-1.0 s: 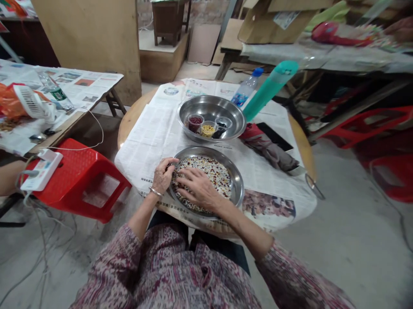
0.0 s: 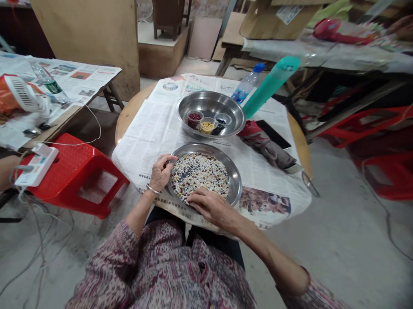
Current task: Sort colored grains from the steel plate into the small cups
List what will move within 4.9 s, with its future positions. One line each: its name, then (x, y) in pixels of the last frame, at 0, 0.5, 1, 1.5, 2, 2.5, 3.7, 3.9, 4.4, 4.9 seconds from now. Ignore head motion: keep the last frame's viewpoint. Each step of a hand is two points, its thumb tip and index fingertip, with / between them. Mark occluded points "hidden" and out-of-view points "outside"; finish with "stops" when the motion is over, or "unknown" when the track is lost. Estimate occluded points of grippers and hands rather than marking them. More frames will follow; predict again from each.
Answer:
right hand: (192, 203)/(187, 204) (203, 169)/(200, 167) (186, 184)/(181, 184) (183, 193)/(178, 193) (183, 191)/(181, 193) (192, 183)/(192, 184) (178, 188)/(176, 187) (178, 188)/(174, 185) (178, 187)/(174, 186) (189, 179)/(190, 180)

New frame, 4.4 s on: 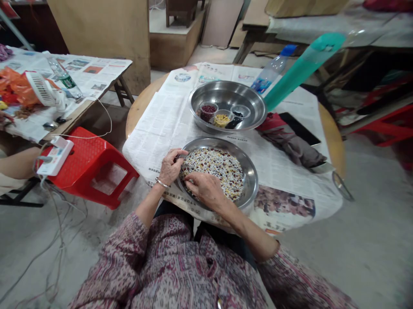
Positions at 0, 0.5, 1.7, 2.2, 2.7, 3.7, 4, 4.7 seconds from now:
right hand: (187, 181)/(183, 181) (200, 173)/(201, 174) (195, 175)/(193, 177) (188, 178)/(186, 178) (189, 176)/(186, 177) (188, 177)/(185, 178) (203, 170)/(205, 174) (216, 176)/(215, 174)

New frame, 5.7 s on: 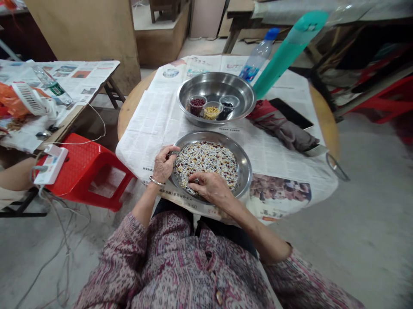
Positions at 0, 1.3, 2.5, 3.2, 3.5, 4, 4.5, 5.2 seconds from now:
left hand: (174, 155)/(180, 151) (174, 154)/(179, 150) (175, 155)/(180, 150) (174, 155)/(180, 150) (174, 155)/(180, 150) (174, 155)/(179, 150) (191, 174)/(194, 171) (195, 173)/(194, 175)
right hand: (191, 183)/(188, 182) (190, 179)/(191, 184) (192, 179)/(188, 178) (196, 173)/(193, 178) (190, 172)/(191, 180) (188, 176)/(185, 177) (203, 165)/(205, 172) (210, 169)/(204, 168)

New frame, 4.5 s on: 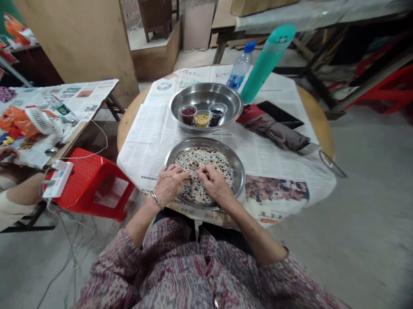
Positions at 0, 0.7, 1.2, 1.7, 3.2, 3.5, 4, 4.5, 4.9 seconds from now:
handful of dark red beans: hidden hidden hidden hidden (202, 175) (200, 175) (199, 174) (202, 172) (189, 106)
left hand: (186, 180)/(189, 177) (190, 179)/(190, 181) (180, 171)/(185, 172) (185, 173)/(190, 177) (198, 163)/(204, 161) (199, 164)/(206, 158) (200, 161)/(206, 160) (199, 163)/(202, 164) (180, 97)/(191, 95)
right hand: (196, 171)/(199, 177) (202, 175)/(198, 174) (199, 168)/(199, 176) (199, 169)/(198, 176) (224, 164)/(195, 163) (208, 165)/(195, 160) (205, 171)/(194, 162) (228, 174)/(222, 167) (222, 186)/(217, 179)

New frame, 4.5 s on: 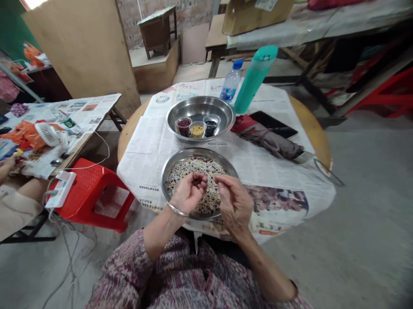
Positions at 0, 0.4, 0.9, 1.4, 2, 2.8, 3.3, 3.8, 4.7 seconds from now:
handful of dark red beans: (196, 183) (183, 120) (188, 122) stops
left hand: (194, 173)/(196, 175) (175, 112)/(185, 111) (180, 99)/(191, 104) (191, 112)/(193, 111) (195, 192)/(199, 189) (192, 177)/(193, 179) (189, 173)/(192, 170) (193, 176)/(193, 177) (188, 176)/(188, 173)
right hand: (220, 185)/(214, 178) (217, 196)/(211, 190) (216, 195)/(212, 189) (217, 195)/(211, 191) stops

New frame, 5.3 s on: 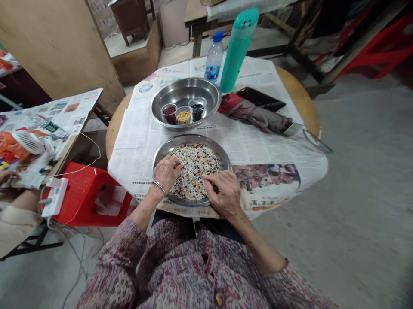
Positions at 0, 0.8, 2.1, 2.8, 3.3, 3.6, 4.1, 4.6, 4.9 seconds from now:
left hand: (181, 166)/(180, 165) (178, 156)/(180, 161) (179, 156)/(181, 159) (185, 170)/(187, 167) (178, 160)/(181, 163) (187, 168)/(190, 168) (189, 169)/(191, 170) (186, 175)/(188, 175) (189, 178)/(191, 177)

